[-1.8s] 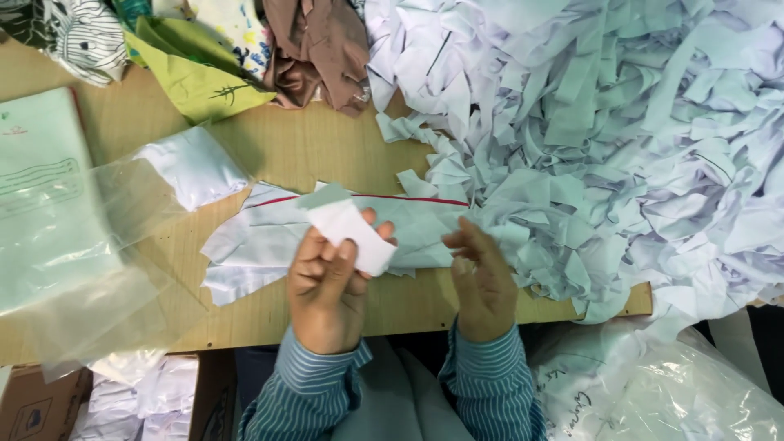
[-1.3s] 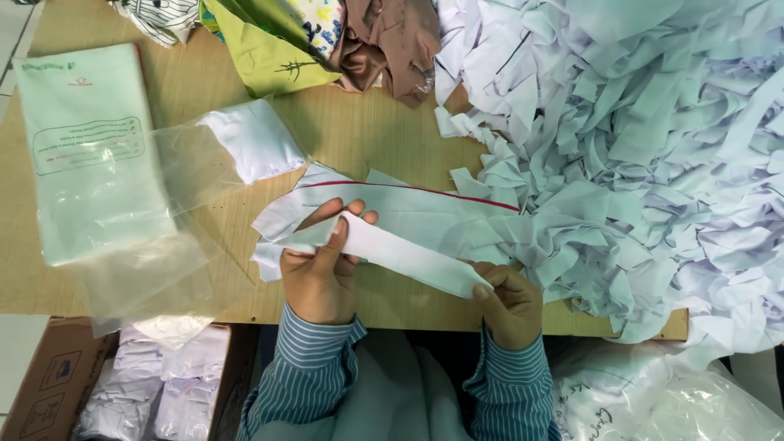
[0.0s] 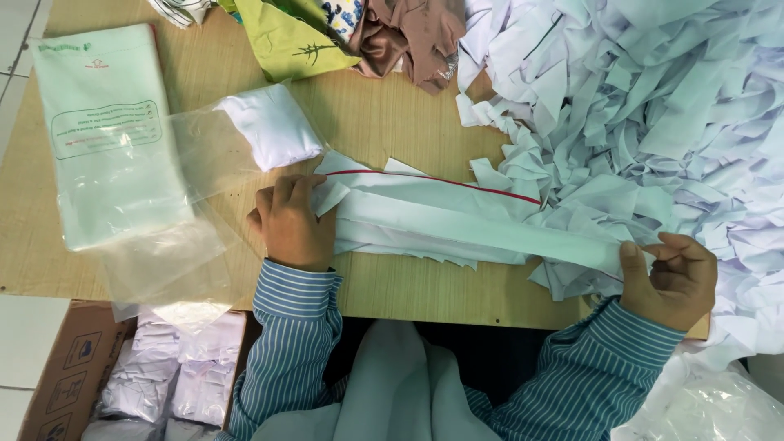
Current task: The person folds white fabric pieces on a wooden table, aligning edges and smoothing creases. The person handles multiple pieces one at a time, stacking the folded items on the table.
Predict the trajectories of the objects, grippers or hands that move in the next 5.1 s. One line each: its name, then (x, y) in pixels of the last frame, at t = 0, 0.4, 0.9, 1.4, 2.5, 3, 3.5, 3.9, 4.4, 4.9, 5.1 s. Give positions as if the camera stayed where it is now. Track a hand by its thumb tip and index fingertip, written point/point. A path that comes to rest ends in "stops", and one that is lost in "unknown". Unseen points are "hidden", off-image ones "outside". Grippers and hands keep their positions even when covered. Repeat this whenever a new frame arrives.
long white fabric strip: (478, 230) (479, 233) (444, 249) (545, 236) (446, 227) (407, 238) (435, 261) (377, 240) (284, 209) (348, 231) (376, 232)
left hand: (335, 206)/(320, 179) (433, 237)/(435, 206) (418, 223)/(440, 200) (466, 253)/(457, 198) (370, 204)/(384, 203) (298, 199)/(308, 189) (437, 284)/(438, 244) (313, 245)/(314, 237) (111, 239)/(110, 230) (271, 218)/(262, 202) (338, 238)/(326, 206)
right hand: (625, 240)/(664, 240) (524, 223)/(564, 196) (469, 263)/(490, 225) (647, 236)/(658, 226) (512, 234)/(506, 230) (465, 266)/(478, 243) (462, 265)/(461, 259) (472, 240)/(468, 234) (447, 244)/(456, 238) (444, 243)/(449, 238) (452, 237)/(456, 235)

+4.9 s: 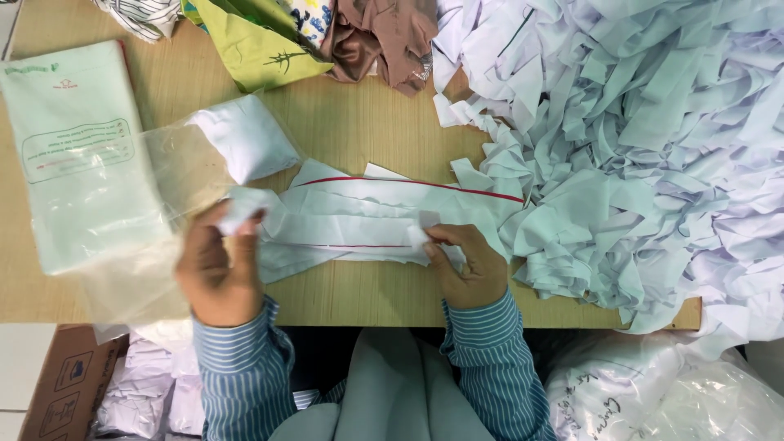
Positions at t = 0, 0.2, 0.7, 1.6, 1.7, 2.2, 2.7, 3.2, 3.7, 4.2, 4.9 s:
long white fabric strip: (331, 229) (362, 229) (372, 222) (310, 223) (306, 223) (408, 266) (407, 213) (405, 230) (418, 230) (435, 237) (453, 232)
left hand: (252, 220)/(242, 205) (325, 237)/(311, 206) (274, 219)/(270, 202) (180, 203)/(173, 177) (183, 209)/(176, 177) (412, 256)/(417, 256) (285, 188)/(281, 187) (251, 194)/(248, 189) (279, 233)/(279, 204) (270, 190)/(270, 179) (287, 192)/(283, 180)
right hand: (428, 237)/(432, 231) (438, 231)/(441, 228) (483, 227)/(480, 220) (466, 233)/(473, 223) (466, 232)/(474, 221) (438, 270)/(433, 254) (578, 231)/(571, 223) (588, 225)/(596, 218) (588, 223)/(592, 220) (632, 234)/(619, 229) (650, 241)/(629, 275)

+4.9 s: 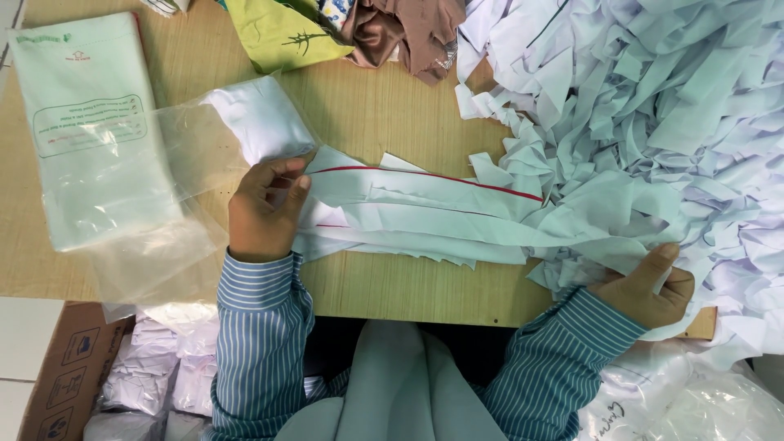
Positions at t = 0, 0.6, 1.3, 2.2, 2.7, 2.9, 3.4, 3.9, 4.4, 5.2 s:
long white fabric strip: (472, 227) (476, 250) (511, 230) (468, 254) (438, 261) (440, 233) (454, 233) (426, 209) (400, 210) (403, 203)
left hand: (304, 177)/(300, 165) (469, 291)/(476, 269) (328, 216)/(321, 197) (424, 296)/(443, 311) (380, 271)/(378, 288) (352, 210)/(351, 222) (392, 263)/(395, 261) (336, 197)/(335, 175) (305, 193)/(327, 179) (296, 192)/(296, 189)
right hand: (674, 246)/(648, 280) (644, 287)/(618, 293) (723, 306)/(718, 242) (483, 381)/(457, 297) (485, 244)/(483, 240) (512, 221)/(512, 211) (518, 206)/(516, 202) (537, 210)/(536, 205) (486, 240)/(472, 230) (501, 223)/(506, 220)

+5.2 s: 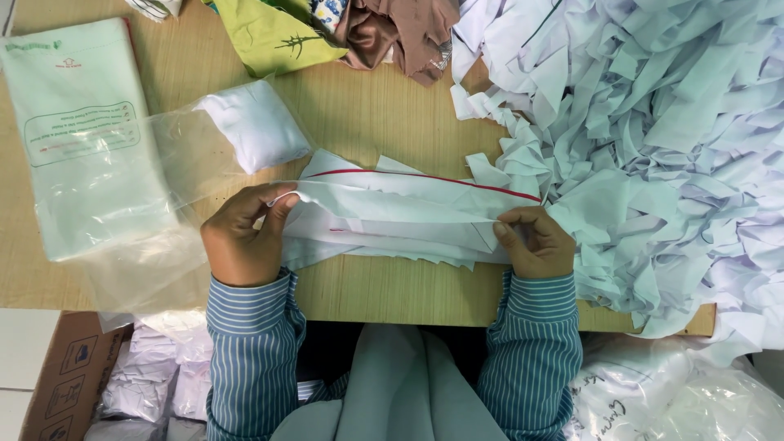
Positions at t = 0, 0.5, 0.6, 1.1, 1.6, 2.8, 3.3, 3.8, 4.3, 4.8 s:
left hand: (290, 193)/(290, 190) (312, 176)/(295, 174) (304, 183)/(281, 171) (418, 257)/(420, 212) (420, 230)/(421, 205) (469, 269)/(490, 218) (445, 209)/(451, 174) (452, 194)/(458, 178) (505, 217)/(511, 200) (460, 244)/(454, 220)
right hand: (497, 221)/(502, 218) (498, 204)/(509, 194) (498, 203)/(508, 189) (510, 250)/(505, 241) (444, 271)/(434, 238) (510, 219)/(511, 220) (511, 225)/(515, 217) (508, 223)/(513, 218) (505, 223)/(504, 218) (493, 229)/(512, 210)

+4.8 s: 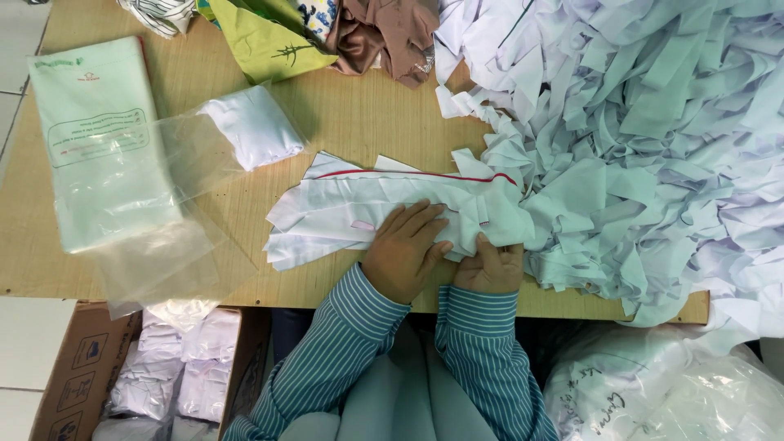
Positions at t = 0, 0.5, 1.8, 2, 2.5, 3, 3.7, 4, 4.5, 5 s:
stack of white fabric pieces with red edge: (399, 212) (364, 213) (406, 202) (406, 206) (403, 209) (403, 196) (402, 199) (403, 199) (406, 254) (403, 244)
left hand: (451, 244)/(446, 222) (392, 218)/(396, 199) (390, 158)/(374, 98) (372, 159)/(361, 116) (394, 249)/(403, 243) (401, 255)/(397, 218) (393, 251)/(403, 250) (391, 267)/(399, 245) (380, 316)/(390, 306) (390, 278)/(382, 247)
right hand: (484, 228)/(502, 210) (389, 240)/(382, 210) (418, 277)/(415, 262) (439, 274)/(423, 246) (402, 285)/(393, 290) (417, 237)/(420, 237) (421, 228)/(425, 216) (412, 276)/(408, 253) (400, 328)/(404, 303) (418, 282)/(422, 260)

